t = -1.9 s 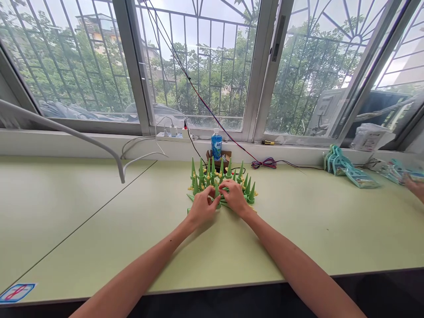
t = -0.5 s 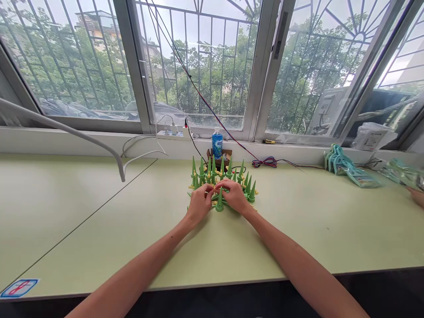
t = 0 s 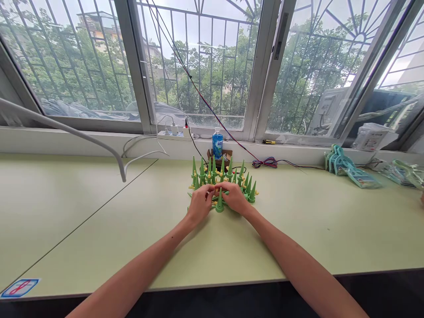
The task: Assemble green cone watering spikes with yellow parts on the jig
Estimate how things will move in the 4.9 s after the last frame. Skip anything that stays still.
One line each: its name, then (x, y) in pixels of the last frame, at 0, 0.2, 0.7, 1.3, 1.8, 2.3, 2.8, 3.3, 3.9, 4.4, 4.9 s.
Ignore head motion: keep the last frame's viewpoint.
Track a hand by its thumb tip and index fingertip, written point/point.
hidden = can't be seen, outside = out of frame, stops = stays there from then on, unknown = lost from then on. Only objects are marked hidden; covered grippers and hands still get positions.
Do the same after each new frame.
green cone watering spike: (219, 202) (219, 202) (219, 202) (220, 197) (217, 193) (215, 195) (214, 195) (214, 195) (215, 195) (215, 194) (215, 191)
left hand: (215, 191)/(218, 193) (216, 190)/(218, 193) (214, 185)/(216, 193) (223, 200)/(220, 204) (222, 195)/(214, 202) (217, 188)/(210, 197) (214, 184)/(208, 195) (214, 184)/(208, 195) (215, 184)/(211, 194) (217, 185)/(215, 192) (217, 196)/(219, 192)
right hand: (219, 192)/(212, 189) (220, 192)/(212, 191) (221, 184)/(219, 188) (223, 182)/(222, 186) (222, 182)/(221, 188) (221, 183)/(221, 189) (217, 187)/(219, 193) (216, 188)/(218, 194) (217, 188)/(218, 194) (218, 187)/(220, 194) (220, 184)/(222, 191)

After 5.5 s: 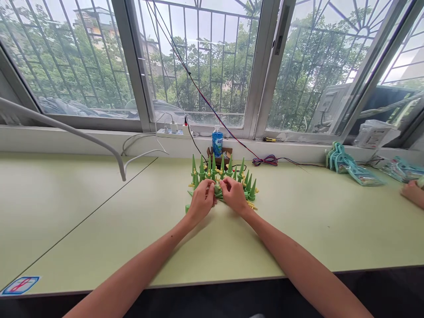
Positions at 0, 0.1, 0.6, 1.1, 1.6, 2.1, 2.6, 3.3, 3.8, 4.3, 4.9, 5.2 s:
left hand: (214, 186)/(217, 188) (215, 185)/(216, 188) (218, 185)/(218, 186) (222, 191)/(216, 187) (221, 191)/(215, 191) (212, 180)/(211, 184) (212, 180)/(212, 187) (218, 185)/(217, 186) (220, 189)/(217, 185) (220, 189)/(216, 184) (220, 189)/(215, 183) (220, 189)/(213, 179)

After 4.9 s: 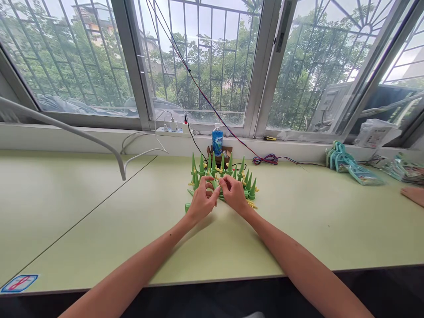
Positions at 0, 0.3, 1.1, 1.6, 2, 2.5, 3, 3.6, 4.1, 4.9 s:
left hand: (220, 188)/(215, 181) (220, 188)/(213, 178) (220, 190)/(214, 180) (220, 189)/(214, 182) (219, 183)/(215, 183) (211, 178)/(215, 187) (214, 179)/(215, 188) stops

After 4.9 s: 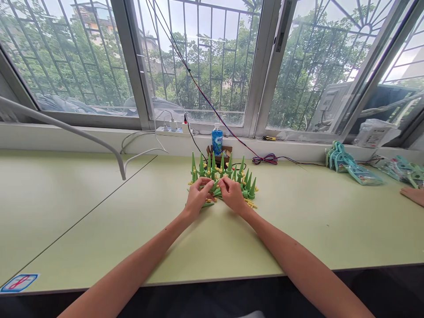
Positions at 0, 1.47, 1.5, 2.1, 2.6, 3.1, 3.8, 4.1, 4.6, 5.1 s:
left hand: (214, 181)/(213, 183) (217, 186)/(215, 181) (217, 185)/(215, 181) (214, 181)/(212, 182) (217, 183)/(214, 183) (217, 184)/(214, 182) (219, 187)/(214, 184) stops

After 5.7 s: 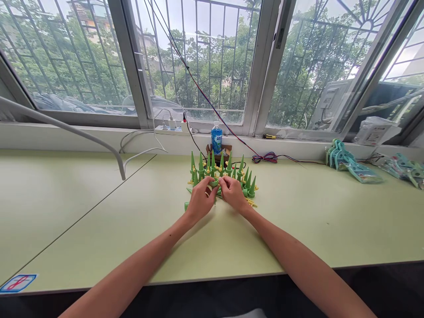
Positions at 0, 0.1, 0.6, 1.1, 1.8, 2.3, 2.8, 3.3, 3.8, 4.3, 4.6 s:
left hand: (219, 187)/(217, 185) (220, 186)/(217, 184) (218, 183)/(215, 181) (218, 182)/(214, 181) (219, 184)/(214, 181) (219, 185)/(214, 181) (219, 185)/(214, 181) (219, 187)/(215, 181) (218, 187)/(216, 181) (212, 177)/(210, 178) (212, 176)/(214, 193)

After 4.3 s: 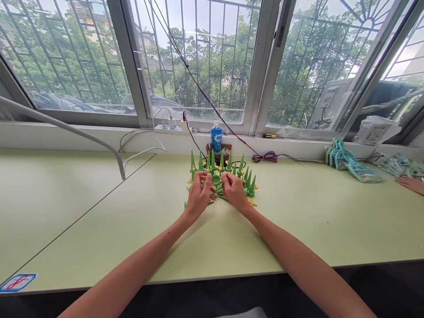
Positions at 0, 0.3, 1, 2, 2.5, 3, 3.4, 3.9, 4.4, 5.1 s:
left hand: (212, 176)/(210, 178) (211, 175)/(214, 192) (217, 179)/(216, 188) (220, 186)/(217, 186) (217, 188)/(219, 186) (220, 185)/(217, 181) (216, 177)/(214, 183) (218, 179)/(214, 183) (220, 181)/(213, 183) (220, 185)/(213, 183)

